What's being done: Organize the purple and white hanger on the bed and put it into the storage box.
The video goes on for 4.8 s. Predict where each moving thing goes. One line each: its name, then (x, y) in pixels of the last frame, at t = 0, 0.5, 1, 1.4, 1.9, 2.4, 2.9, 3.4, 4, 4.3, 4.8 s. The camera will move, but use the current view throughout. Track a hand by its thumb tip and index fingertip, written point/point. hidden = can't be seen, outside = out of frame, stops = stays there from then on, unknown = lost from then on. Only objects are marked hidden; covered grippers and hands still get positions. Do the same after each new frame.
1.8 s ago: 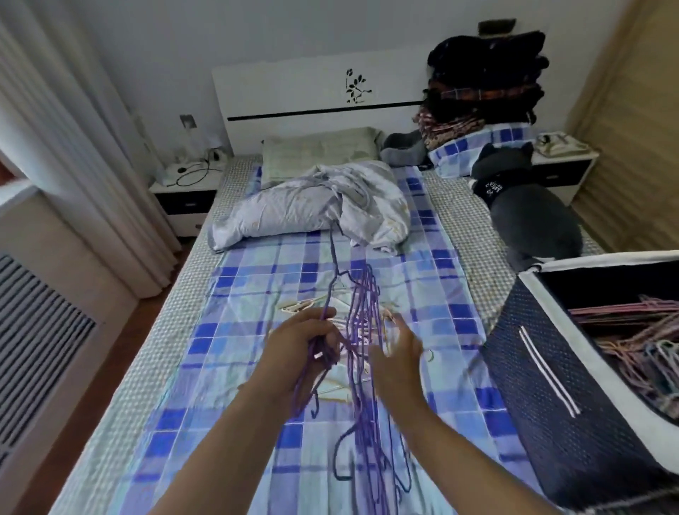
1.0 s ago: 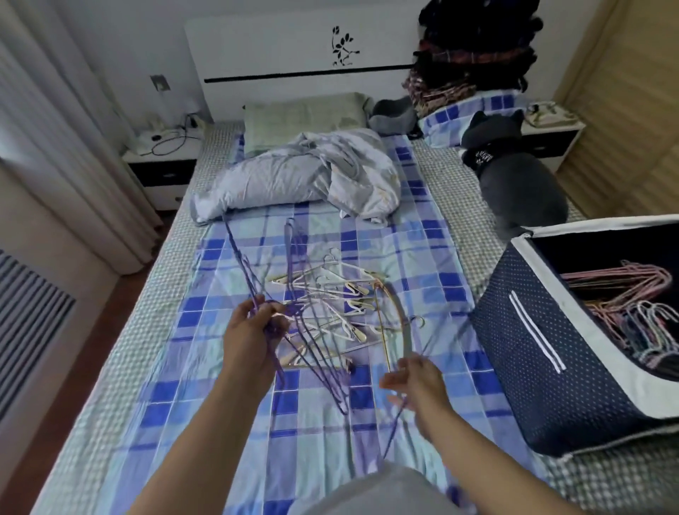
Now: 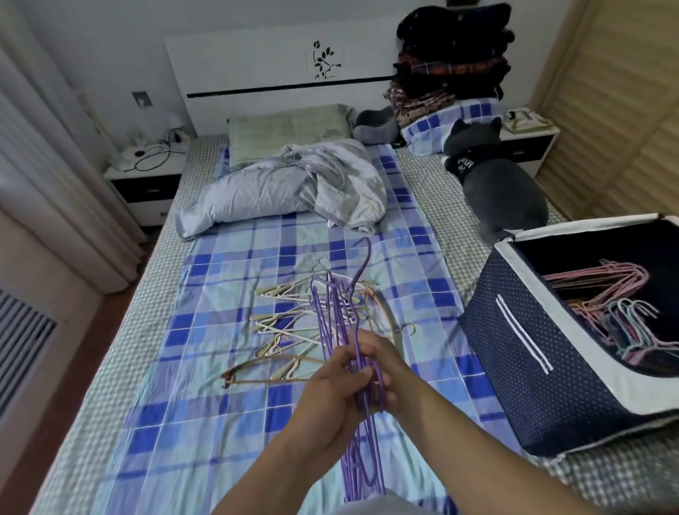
bunch of purple hangers: (350, 372) (378, 369) (432, 325) (397, 342) (544, 246) (626, 285) stops
gold metal hanger: (388, 322) (388, 322) (388, 322) (388, 322) (388, 322) (388, 322) (356, 308) (290, 324) (208, 416) (276, 340) (605, 215)
gold metal hanger: (278, 368) (278, 368) (278, 368) (278, 368) (278, 368) (278, 368) (278, 368) (278, 368) (270, 367) (303, 358) (665, 267)
left hand: (370, 371)/(378, 356) (342, 344)/(357, 357) (282, 343)/(296, 343) (310, 343)/(313, 342) (362, 320)/(372, 281) (339, 385)/(345, 360) (271, 491)/(276, 479) (298, 379)/(300, 376) (198, 422)/(205, 416) (300, 380)/(301, 367) (413, 332)/(415, 321)
right hand: (348, 336)/(342, 351) (369, 325)/(366, 343) (415, 290)/(417, 290) (369, 339)/(373, 346) (529, 248)/(523, 251) (552, 290)/(553, 286) (388, 378)/(392, 376) (365, 367)/(362, 367) (320, 378)/(314, 373) (310, 389)/(310, 382) (618, 298)/(630, 288)

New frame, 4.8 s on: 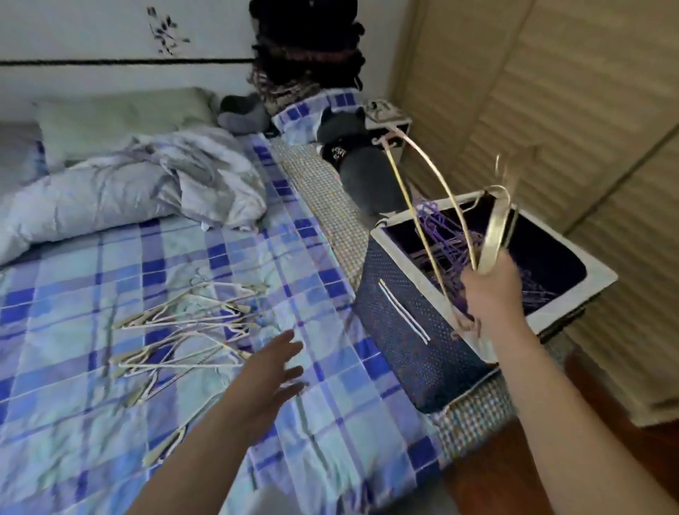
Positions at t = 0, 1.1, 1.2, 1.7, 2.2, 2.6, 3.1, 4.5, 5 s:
white plastic hanger: (207, 414) (216, 408) (213, 411) (180, 433) (191, 434) (166, 435) (187, 413) (166, 427) (167, 416)
white plastic hanger: (186, 356) (185, 352) (184, 354) (185, 456) (205, 437) (180, 455) (199, 435) (180, 447) (179, 440)
white plastic hanger: (189, 342) (189, 342) (189, 342) (189, 342) (186, 344) (195, 353) (199, 375) (177, 445) (175, 439)
white plastic hanger: (189, 358) (189, 358) (189, 358) (189, 358) (189, 358) (189, 358) (189, 358) (177, 450) (174, 443)
white plastic hanger: (186, 316) (186, 316) (186, 316) (186, 316) (186, 316) (189, 318) (191, 324) (197, 351) (205, 344)
left hand: (298, 344)/(299, 329) (183, 427)/(183, 411) (176, 441)/(182, 422) (66, 487)/(73, 468) (165, 436)/(176, 418) (154, 444)/(164, 426) (171, 407)/(181, 408) (145, 443)/(157, 414) (139, 446)/(148, 425)
right hand: (466, 270)/(473, 260) (226, 350)/(238, 345) (226, 352)/(227, 356) (237, 401)/(242, 406) (215, 336)/(214, 319) (238, 330)/(232, 330) (229, 339)/(222, 335) (232, 321)/(225, 322) (237, 325)/(235, 325)

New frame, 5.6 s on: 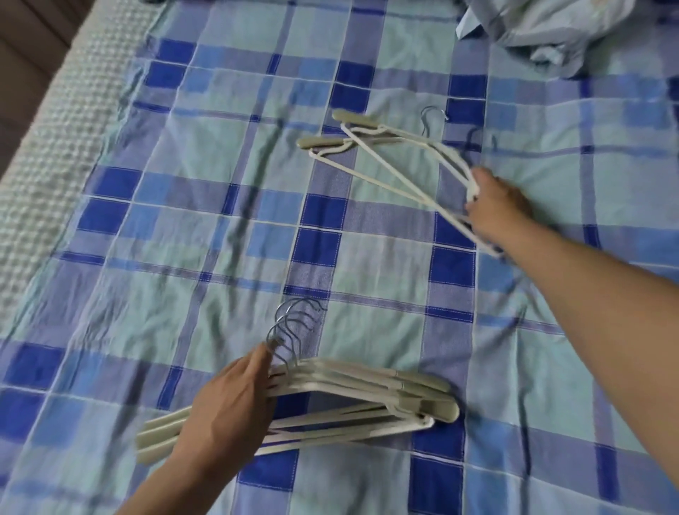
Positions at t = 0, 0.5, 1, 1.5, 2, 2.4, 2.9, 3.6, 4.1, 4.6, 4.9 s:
white plastic hanger: (398, 170) (355, 443) hidden hidden hidden hidden hidden hidden hidden hidden hidden
white plastic hanger: (424, 175) (377, 442) hidden hidden hidden hidden hidden hidden hidden hidden hidden
bunch of white hangers: (302, 404) outside hidden hidden hidden hidden hidden hidden hidden hidden hidden
left hand: (256, 404)/(279, 359) outside unknown
right hand: (473, 201)/(469, 184) outside unknown

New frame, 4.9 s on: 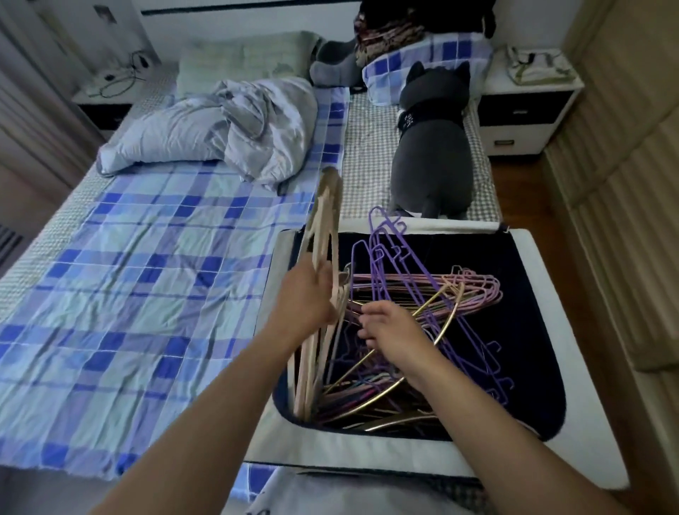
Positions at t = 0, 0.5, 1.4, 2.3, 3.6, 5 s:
bunch of white hangers: (318, 292) (281, 290) (286, 303) (275, 309) (285, 303) (334, 275)
left hand: (326, 261)/(325, 277) (285, 216)/(284, 227) (288, 234)/(299, 237) (282, 257)/(290, 260) (287, 238)/(291, 247) (355, 218)/(363, 214)
right hand: (366, 318)/(360, 310) (379, 332)/(371, 330) (332, 316)/(336, 315) (353, 316)/(355, 321) (360, 310)/(362, 311) (358, 216)/(369, 226)

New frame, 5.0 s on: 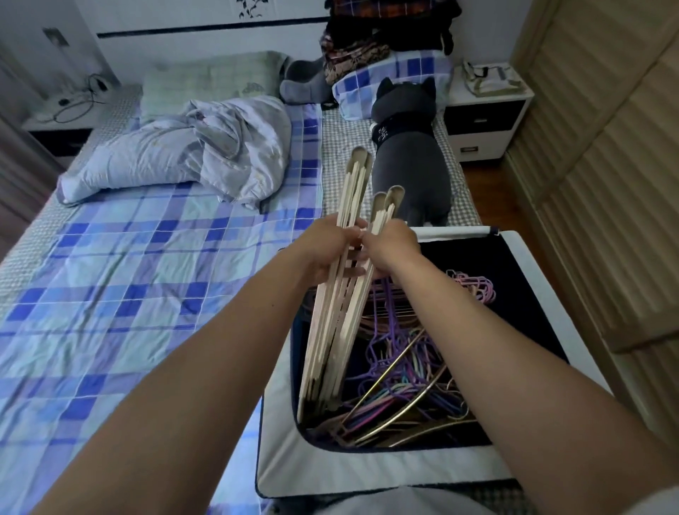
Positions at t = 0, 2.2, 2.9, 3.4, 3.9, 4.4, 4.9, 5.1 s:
gold metal hanger: (398, 388) (398, 388) (398, 388) (417, 367) (474, 341) (465, 307) (466, 290) (447, 269)
gold metal hanger: (430, 430) (430, 430) (430, 430) (430, 430) (430, 430) (453, 409) (431, 356) (428, 345)
bunch of white hangers: (345, 292) (325, 325) (330, 334) (341, 331) stops
left hand: (359, 233)/(368, 229) (313, 323)/(302, 318) (316, 349)/(317, 352) (329, 364)/(307, 340) (383, 349)/(384, 362) (422, 400)/(421, 347) (413, 388)/(423, 372) (422, 385)/(416, 378)
right hand: (360, 231)/(370, 239) (424, 337)/(415, 338) (433, 339)/(425, 342) (440, 337)/(457, 332) (528, 296)/(521, 306) (545, 319)/(533, 318) (531, 301)/(522, 298) (524, 281)/(520, 275)

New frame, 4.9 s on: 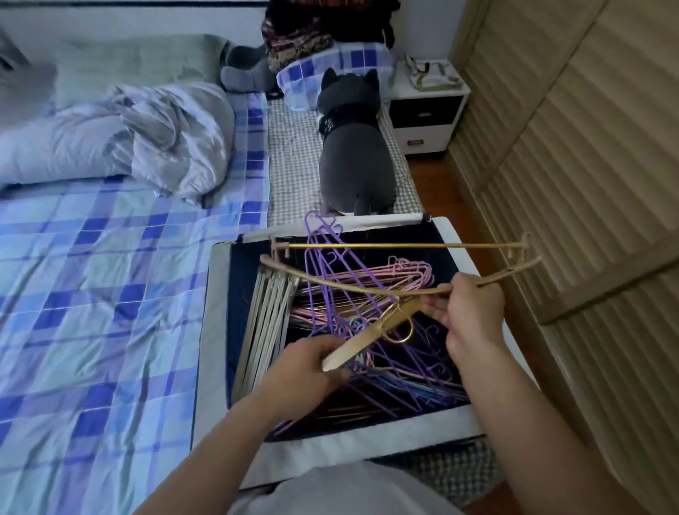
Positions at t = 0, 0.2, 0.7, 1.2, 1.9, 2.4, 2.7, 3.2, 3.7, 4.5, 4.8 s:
bunch of purple hangers: (355, 308) (355, 308) (355, 308) (355, 308) (355, 308) (355, 308) (355, 308) (348, 309) (338, 280) (392, 236) (430, 246)
gold metal hanger: (398, 274) (376, 254) (361, 223) (340, 221) (334, 334) (325, 327) (234, 268) (223, 322) (193, 310) (187, 291) (197, 291)
gold metal hanger: (366, 340) (359, 330) (349, 309) (323, 337) (290, 304) (308, 306) (205, 277) (190, 327) (158, 314) (147, 302) (158, 303)
left hand: (348, 373)/(358, 356) (352, 368)/(345, 362) (337, 352)/(339, 339) (311, 359)/(319, 357) (300, 325)/(310, 338) (320, 361)/(332, 326) (243, 320)/(246, 298) (226, 346)/(227, 327) (202, 324)/(203, 312) (193, 302)/(197, 296) (201, 301)/(208, 289)
right hand: (454, 281)/(447, 279) (445, 263)/(440, 257) (424, 243)/(420, 246) (426, 220)/(410, 231) (375, 210)/(354, 235) (365, 206)/(336, 222) (369, 270)/(364, 288) (358, 327)/(387, 275) (361, 293)/(367, 308) (434, 179)/(427, 227) (445, 175)/(445, 222)

